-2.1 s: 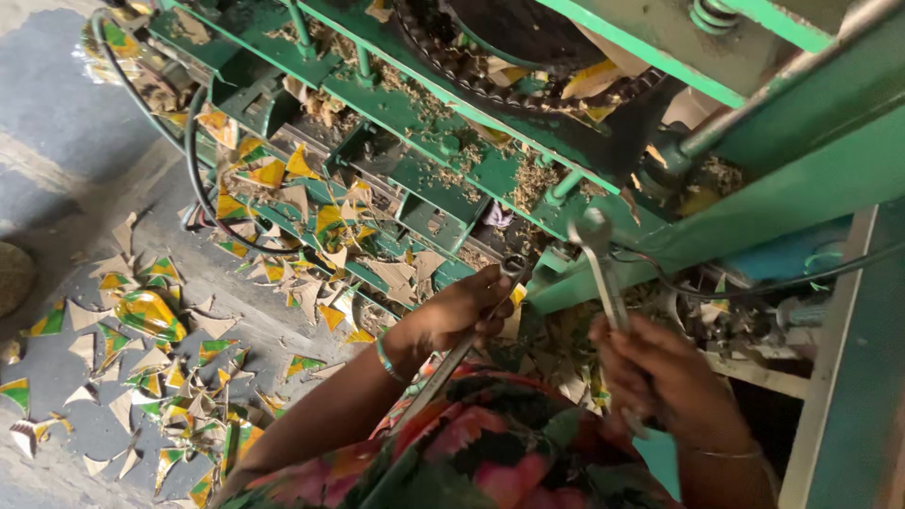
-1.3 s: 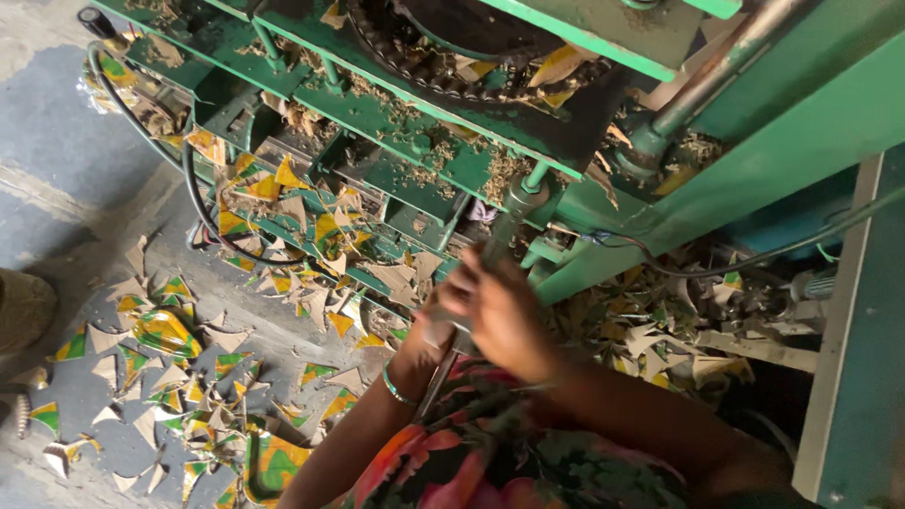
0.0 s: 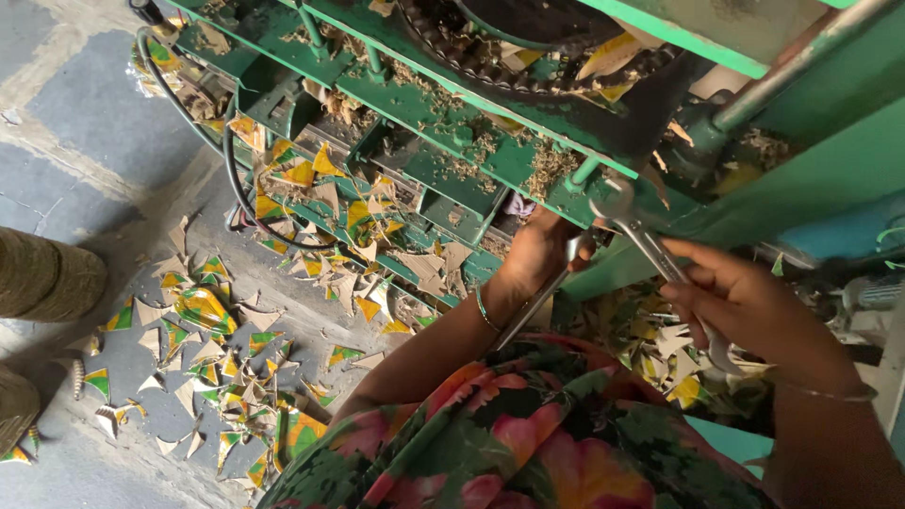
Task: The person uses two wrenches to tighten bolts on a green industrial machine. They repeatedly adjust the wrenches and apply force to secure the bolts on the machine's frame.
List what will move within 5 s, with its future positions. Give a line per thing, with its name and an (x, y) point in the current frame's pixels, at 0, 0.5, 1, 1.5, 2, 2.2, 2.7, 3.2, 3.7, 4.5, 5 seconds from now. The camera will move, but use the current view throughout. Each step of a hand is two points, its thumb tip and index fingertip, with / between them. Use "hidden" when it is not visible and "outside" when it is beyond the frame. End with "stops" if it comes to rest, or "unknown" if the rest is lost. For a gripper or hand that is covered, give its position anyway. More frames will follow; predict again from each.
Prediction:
silver double open-ended wrench: (667, 269) (671, 253) (680, 229) (678, 203) (577, 285) (615, 302) (648, 290) (636, 282) (573, 273) (633, 297) (547, 274)
long silver ring wrench: (537, 300) (538, 299) (534, 303) (530, 308) (517, 310) (519, 310) (511, 305) (520, 303) (525, 309) (521, 298) (498, 335)
left hand: (564, 197)/(591, 210) (560, 200)/(592, 209) (570, 199)/(596, 217) (572, 200)/(595, 219) (573, 212)/(591, 215) (573, 214)/(581, 207) (568, 210)/(575, 198) (566, 199)/(592, 206) (565, 200)/(596, 209) (564, 201)/(585, 211) (567, 209)/(589, 233)
right hand: (669, 293)/(659, 244) (662, 272)/(645, 219) (672, 249)/(659, 208) (688, 230)/(665, 195) (562, 295)/(572, 252) (598, 314)/(613, 270) (634, 300)/(643, 248) (617, 295)/(624, 241) (563, 267)/(562, 242) (640, 305)/(629, 296) (543, 270)/(540, 253)

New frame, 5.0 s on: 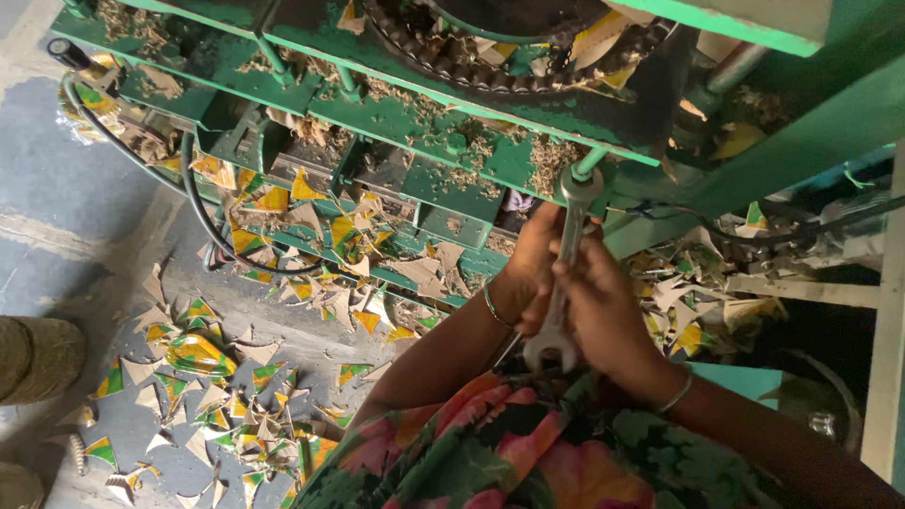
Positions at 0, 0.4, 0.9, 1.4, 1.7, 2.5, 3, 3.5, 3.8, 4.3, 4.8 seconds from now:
silver double open-ended wrench: (564, 269) (739, 242) (580, 276) (523, 245) (703, 260) (534, 250) (664, 250) (648, 283) (570, 280) (589, 267) (665, 285)
long silver ring wrench: (518, 334) (535, 297) (533, 319) (522, 338) (534, 306) (512, 350) (535, 299) (549, 296) (526, 321) (541, 307) (540, 301)
left hand: (564, 195)/(590, 215) (559, 186)/(576, 188) (556, 192)/(590, 198) (552, 202)/(578, 200) (561, 192)/(574, 194) (539, 217)/(575, 202) (559, 190)/(579, 182) (558, 187)/(597, 191) (559, 192)/(586, 198) stops
right hand: (560, 266)/(552, 249) (738, 244)/(716, 235) (579, 276)/(562, 256) (512, 232)/(514, 228) (686, 245)/(682, 274) (528, 242)/(523, 235) (646, 240)/(617, 247) (645, 274)/(615, 275) (567, 269)/(548, 265) (583, 253)/(555, 240) (660, 277)/(631, 281)

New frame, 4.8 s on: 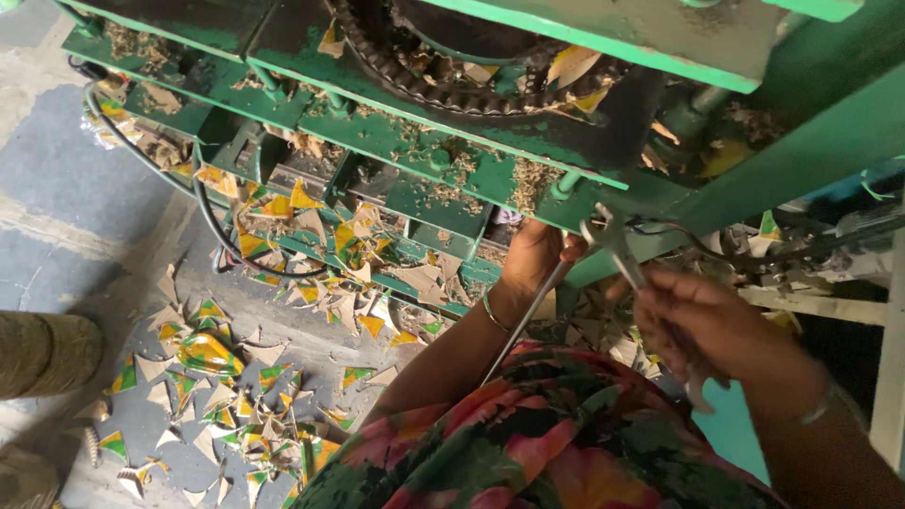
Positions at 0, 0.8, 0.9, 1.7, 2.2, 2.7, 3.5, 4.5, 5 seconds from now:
silver double open-ended wrench: (651, 303) (683, 266) (674, 247) (536, 324) (630, 331) (689, 243) (671, 201) (615, 284) (544, 288)
long silver ring wrench: (529, 314) (530, 318) (530, 318) (513, 340) (536, 310) (527, 318) (519, 320) (522, 323) (497, 386)
left hand: (543, 206)/(574, 206) (541, 206)/(576, 207) (542, 209)/(577, 206) (555, 205)/(577, 209) (558, 210)/(568, 209) (545, 202)/(581, 210) (546, 204)/(576, 207) (549, 205)/(579, 194) (532, 271)/(555, 272)
right hand: (645, 295)/(616, 297) (650, 275)/(655, 238) (646, 258)/(650, 230) (537, 336)/(529, 308) (633, 358)/(604, 340) (711, 274)/(696, 227) (697, 221)/(658, 187) (618, 289)/(599, 296) (550, 275)/(528, 288)

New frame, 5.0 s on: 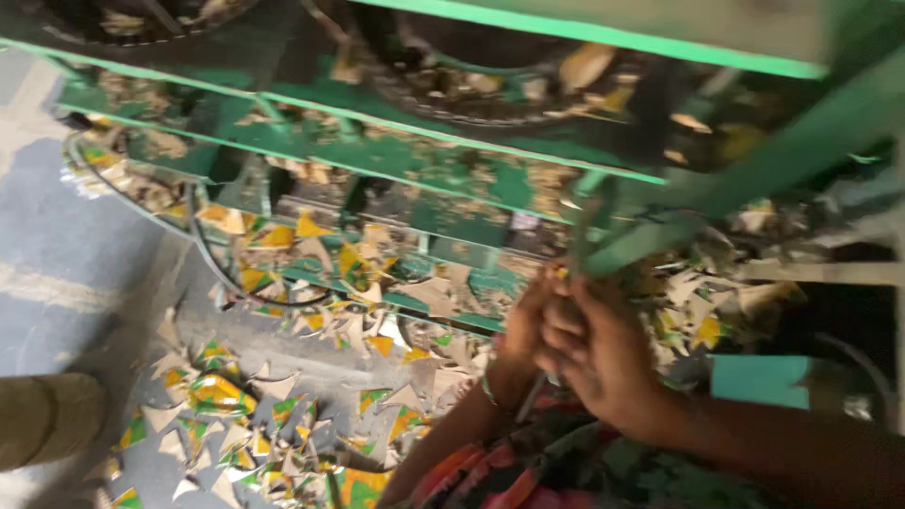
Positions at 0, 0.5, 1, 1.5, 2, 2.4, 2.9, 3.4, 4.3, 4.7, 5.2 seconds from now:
silver double open-ended wrench: (577, 290) (755, 257) (674, 206) (680, 197) (669, 185) (686, 157) (703, 183) (622, 182) (445, 178) (370, 222) (358, 224)
long silver ring wrench: (534, 393) (543, 379) (489, 406) (450, 438) (443, 508) outside (324, 480) (278, 460) (305, 367) (274, 362) (301, 317)
left hand: (555, 273)/(577, 271) (539, 263)/(565, 245) (504, 328)/(525, 314) (464, 375)/(485, 368) (447, 453)/(463, 454) (401, 463)/(412, 473) (334, 409)/(355, 392) (303, 370)/(320, 354) (332, 310)/(351, 301) (315, 300)/(337, 291) (366, 226)/(387, 222)
right hand: (581, 276)/(561, 291) (762, 289)/(768, 240) (702, 234)/(686, 198) (708, 222)/(695, 190) (688, 202)/(671, 181) (672, 174)/(700, 187) (690, 190)/(705, 195) (653, 261)/(664, 252) (454, 205)/(459, 172) (343, 234)/(377, 194) (372, 223)/(345, 240)

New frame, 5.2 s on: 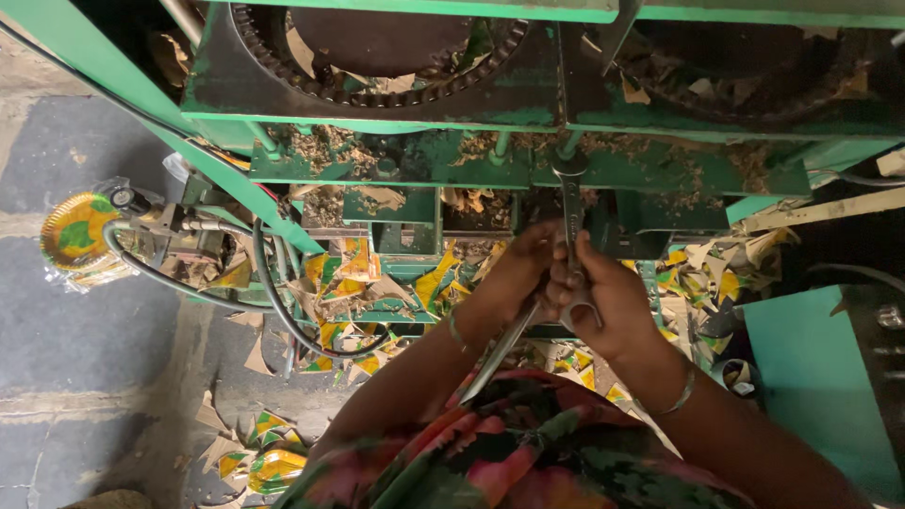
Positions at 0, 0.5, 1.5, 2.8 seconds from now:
silver double open-ended wrench: (574, 238) (526, 233) (625, 165) (629, 176)
long silver ring wrench: (505, 344) (566, 294) (501, 385) (478, 416)
left hand: (560, 241)/(570, 234) (542, 230)/(578, 205) (529, 330)/(536, 324) (501, 395)/(505, 368)
right hand: (590, 234)/(562, 256) (514, 229)/(496, 249) (660, 188)/(648, 165) (635, 187)/(691, 162)

